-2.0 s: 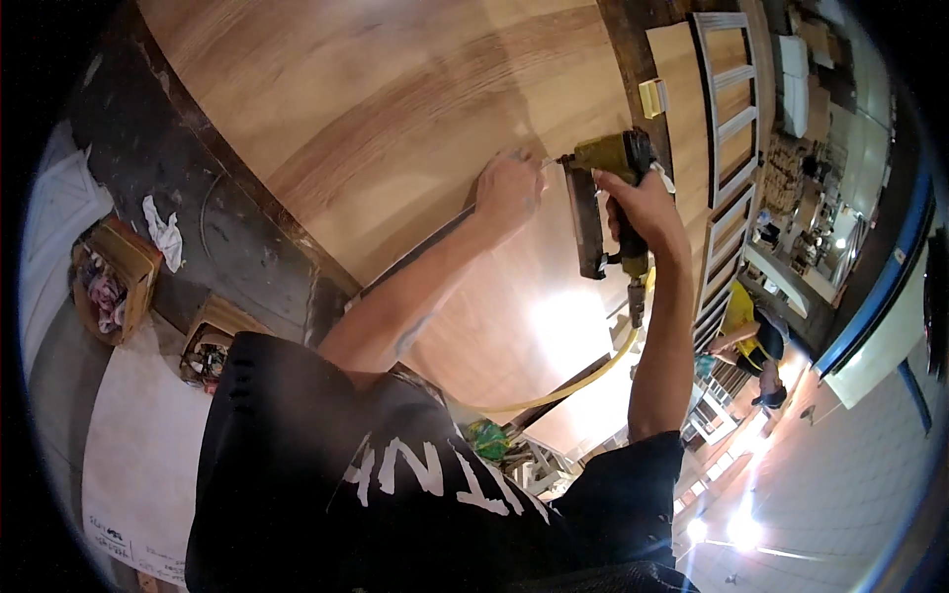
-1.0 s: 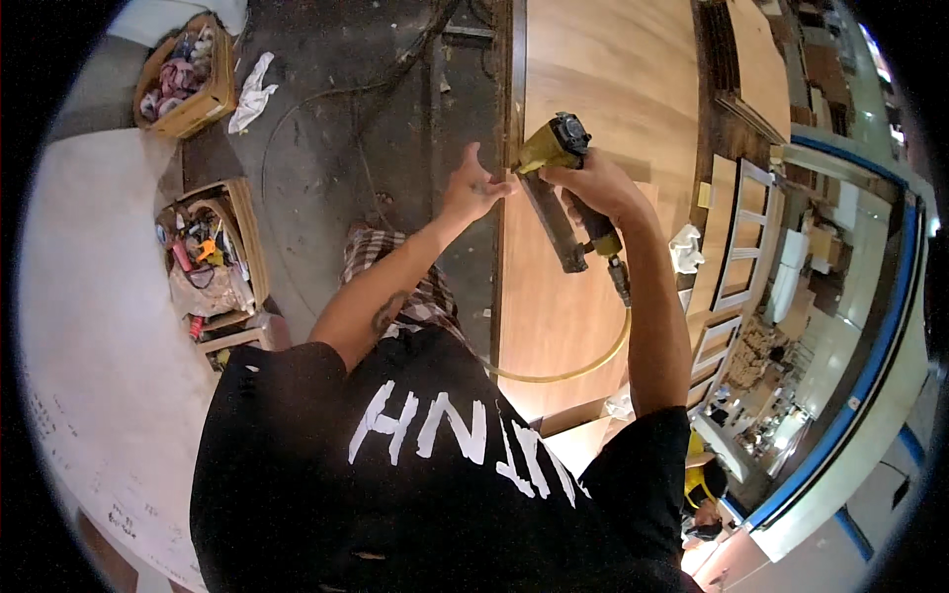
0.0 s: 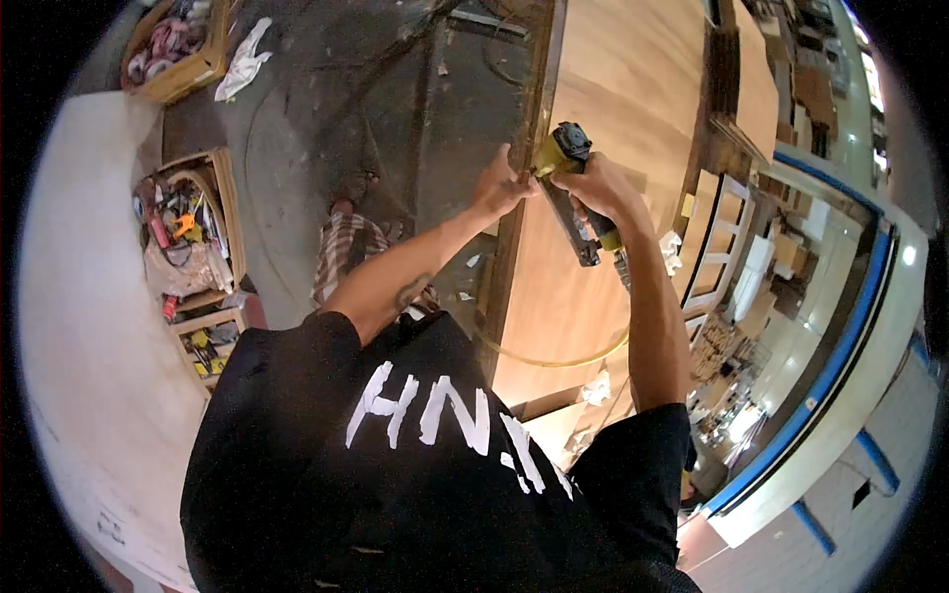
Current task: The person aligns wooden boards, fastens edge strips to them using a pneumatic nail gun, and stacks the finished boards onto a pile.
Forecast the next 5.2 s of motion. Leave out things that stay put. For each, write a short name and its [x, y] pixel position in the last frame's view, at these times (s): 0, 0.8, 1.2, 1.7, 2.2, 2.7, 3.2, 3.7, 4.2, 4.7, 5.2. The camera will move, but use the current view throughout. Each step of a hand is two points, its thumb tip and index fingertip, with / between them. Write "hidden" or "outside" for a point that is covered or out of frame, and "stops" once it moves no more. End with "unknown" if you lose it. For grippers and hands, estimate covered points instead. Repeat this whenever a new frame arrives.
yellow and black pneumatic nail gun: [575, 185] [559, 444] [585, 409] [584, 390] [583, 390] [546, 442] [524, 421] stops
light wood veneer board: [564, 296] [564, 296] [564, 296] [564, 296] [564, 296] [564, 296] [536, 266] [543, 267] [534, 259] [560, 256] [658, 124]
left hand: [539, 190]/[509, 146] [549, 334]/[576, 329] [563, 343]/[591, 342] [571, 358]/[589, 346] [572, 356]/[597, 348] [539, 231]/[542, 207] [492, 168]/[476, 148] [506, 138]/[494, 136] [487, 189]/[485, 204] [561, 186]/[567, 205] [646, 76]/[647, 92]
right hand: [559, 180]/[571, 190] [563, 435]/[554, 437] [586, 395]/[578, 398] [584, 377]/[577, 379] [582, 375]/[575, 382] [551, 428]/[541, 429] [521, 414]/[524, 422] [465, 357]/[458, 364] [477, 356]/[475, 341] [509, 388]/[517, 374] [587, 118]/[580, 130]

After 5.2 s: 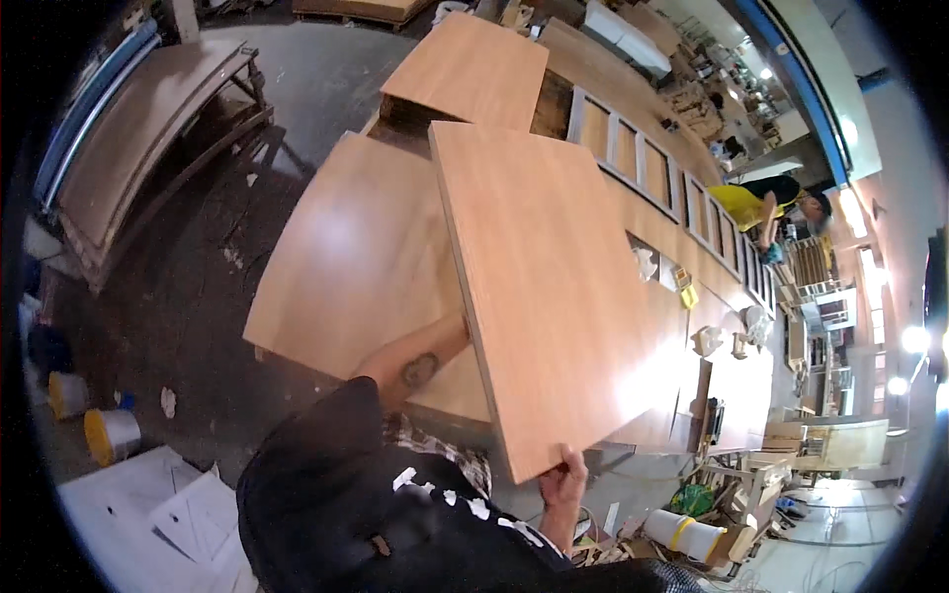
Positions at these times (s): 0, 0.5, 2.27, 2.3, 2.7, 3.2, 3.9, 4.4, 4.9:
light wood veneer board: [549, 289] [482, 188] [481, 76] [481, 75] [497, 69] stops
left hand: [490, 281]/[508, 284] [388, 240]/[403, 244] [386, 109]/[385, 101] [386, 109]/[385, 100] [377, 117]/[371, 102] [453, 335]/[448, 331] [688, 523]/[693, 502] [735, 494]/[735, 470] [676, 449]/[671, 447]
right hand: [566, 450]/[563, 432] [447, 310]/[458, 299] [525, 174]/[543, 170] [525, 172]/[543, 168] [520, 173]/[538, 177] [522, 396]/[508, 405] [655, 561]/[681, 549] [744, 532]/[752, 505] [704, 437]/[722, 425]

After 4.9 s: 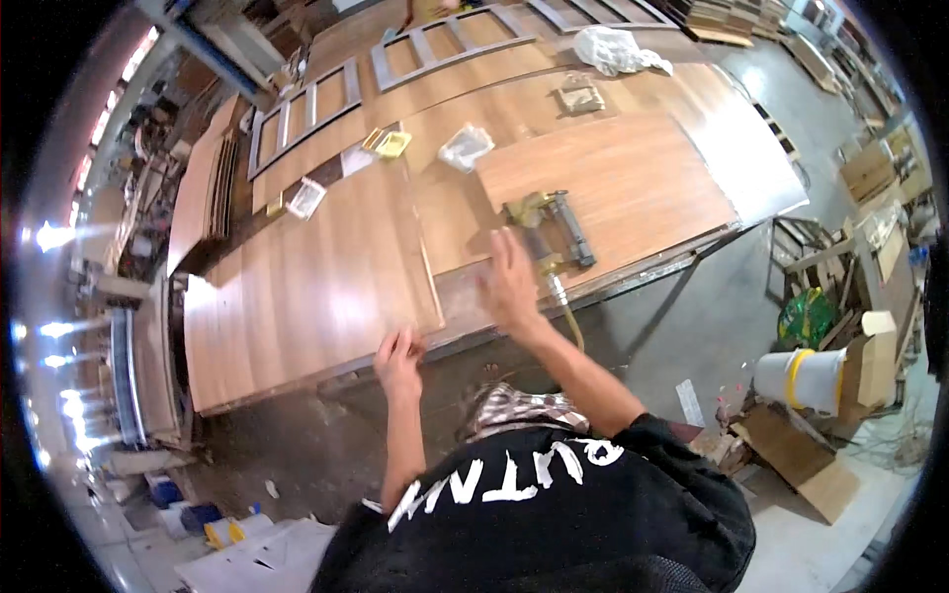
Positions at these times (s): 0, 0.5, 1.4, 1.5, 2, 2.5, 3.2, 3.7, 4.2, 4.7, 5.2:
yellow and black pneumatic nail gun: [549, 227] [573, 212] [745, 158] stops
left hand: [401, 333]/[406, 331] [426, 350]/[437, 359] [786, 192]/[752, 151] [801, 177]/[760, 126] [761, 118]/[713, 85] [623, 174]/[591, 169] [530, 224]/[498, 216] [528, 322]/[495, 314] [532, 318]/[501, 312] [540, 318]/[504, 306] [528, 316]/[507, 308]
right hand: [472, 277]/[491, 234] [586, 239]/[586, 219] [786, 179]/[758, 139] [819, 206]/[784, 147] [825, 182]/[772, 133] [765, 220]/[735, 185] [729, 244]/[728, 229] [718, 231]/[716, 214] [704, 241]/[714, 209] [712, 239]/[723, 210] [717, 236]/[722, 218]

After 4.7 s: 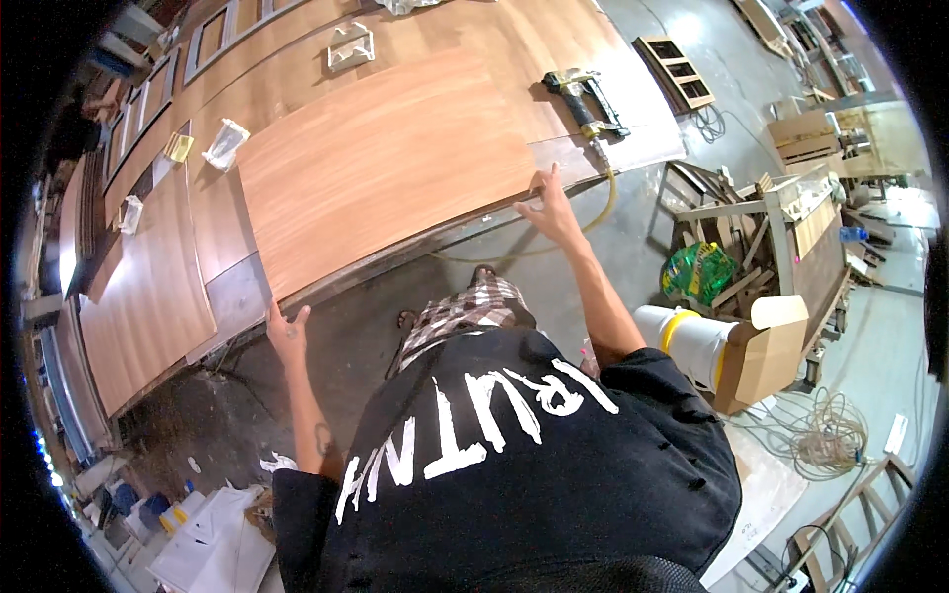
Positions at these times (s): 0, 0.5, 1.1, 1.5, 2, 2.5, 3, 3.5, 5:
yellow and black pneumatic nail gun: [584, 102] [584, 102] [584, 102] [584, 102] [584, 102] [584, 102] [584, 102] [584, 102] [585, 199]
left hand: [305, 307]/[272, 298] [292, 308]/[274, 300] [302, 305]/[283, 299] [298, 304]/[285, 298] [293, 308]/[289, 306] [291, 307]/[291, 307] [292, 306]/[292, 303] [423, 212]/[405, 190] [506, 164]/[483, 141]
right hand: [514, 207]/[537, 171] [526, 202]/[538, 179] [541, 196]/[548, 180] [539, 193]/[546, 178] [538, 197]/[542, 192] [538, 197]/[540, 194] [544, 196]/[544, 194] [540, 207]/[540, 203] [578, 210]/[580, 204]

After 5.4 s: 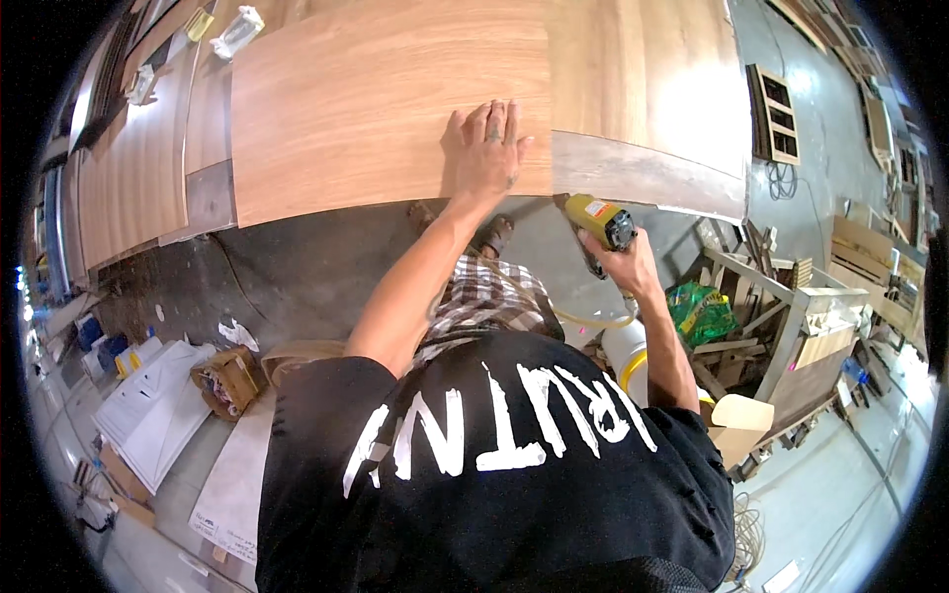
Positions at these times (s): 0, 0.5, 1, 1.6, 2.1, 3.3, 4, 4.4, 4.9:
yellow and black pneumatic nail gun: [599, 227] [603, 226] [602, 227] [596, 227] [633, 209] [256, 21] [262, 25] [253, 25] [251, 23]
left hand: [529, 142]/[511, 105] [532, 142]/[514, 105] [534, 141]/[516, 103] [535, 140]/[517, 101] [326, 137]/[304, 122] [290, 57]/[296, 55] [292, 63]/[295, 56] [299, 60]/[304, 53] [294, 63]/[298, 63]
right hand: [584, 237]/[594, 228] [585, 235]/[596, 228] [584, 237]/[595, 231] [581, 237]/[591, 231] [604, 230]/[619, 218] [228, 46]/[257, 27] [234, 53]/[263, 30] [230, 42]/[247, 26] [221, 52]/[249, 34]

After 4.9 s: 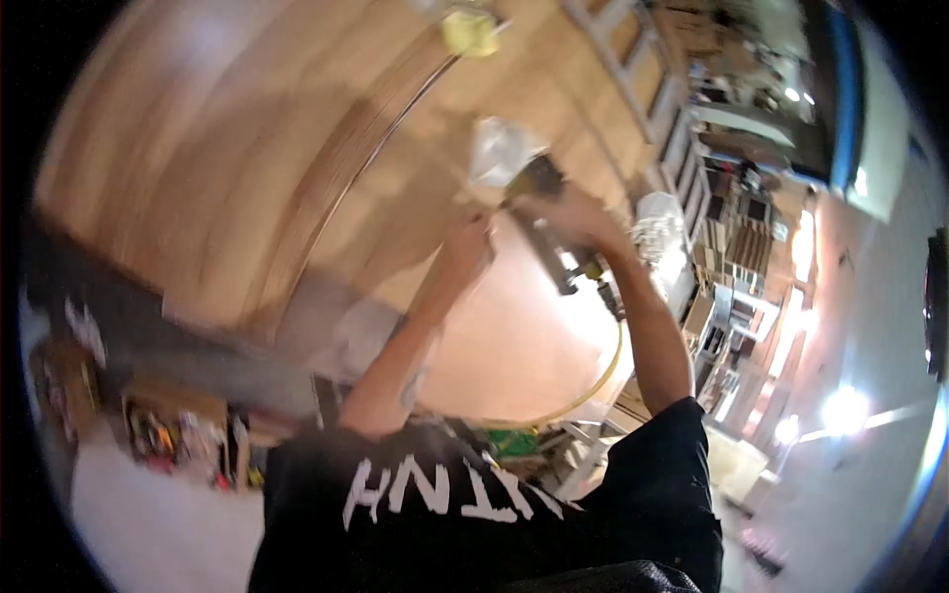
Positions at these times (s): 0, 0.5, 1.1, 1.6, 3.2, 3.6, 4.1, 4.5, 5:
yellow and black pneumatic nail gun: [552, 219] [528, 212] [502, 265] [431, 404] [608, 402] [611, 389] [618, 344] [609, 325] [611, 328]
left hand: [477, 226]/[479, 230] [450, 278]/[438, 234] [404, 365]/[350, 360] [411, 361]/[353, 351] [476, 380]/[480, 360] [559, 354]/[582, 326] [559, 314]/[576, 284] [568, 318]/[584, 286] [567, 319]/[584, 287]
right hand: [510, 203]/[525, 204] [499, 204]/[521, 205] [475, 279]/[482, 246] [413, 420]/[419, 394] [601, 401]/[602, 387] [612, 385]/[609, 386] [622, 339]/[614, 339] [614, 318]/[607, 318] [616, 320]/[609, 319]

